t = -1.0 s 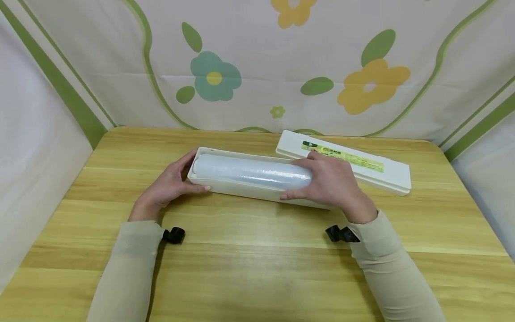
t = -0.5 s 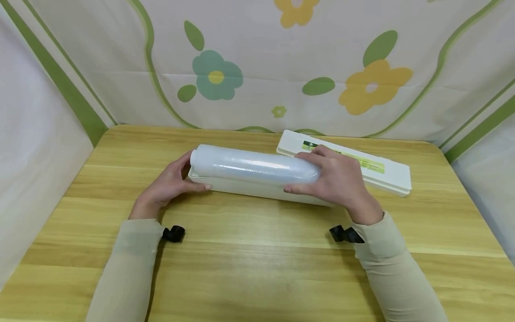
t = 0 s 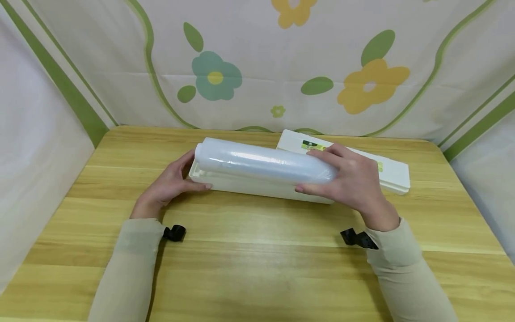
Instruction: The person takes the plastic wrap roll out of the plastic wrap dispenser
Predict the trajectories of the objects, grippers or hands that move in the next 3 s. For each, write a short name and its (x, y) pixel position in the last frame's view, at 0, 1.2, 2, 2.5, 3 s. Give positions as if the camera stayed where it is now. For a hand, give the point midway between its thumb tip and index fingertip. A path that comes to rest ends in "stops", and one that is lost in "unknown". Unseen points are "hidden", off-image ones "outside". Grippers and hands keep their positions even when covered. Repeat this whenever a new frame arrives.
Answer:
plastic wrap roll: (272, 163) (302, 196) (310, 208) stops
right hand: (303, 173) (338, 203) (343, 215) stops

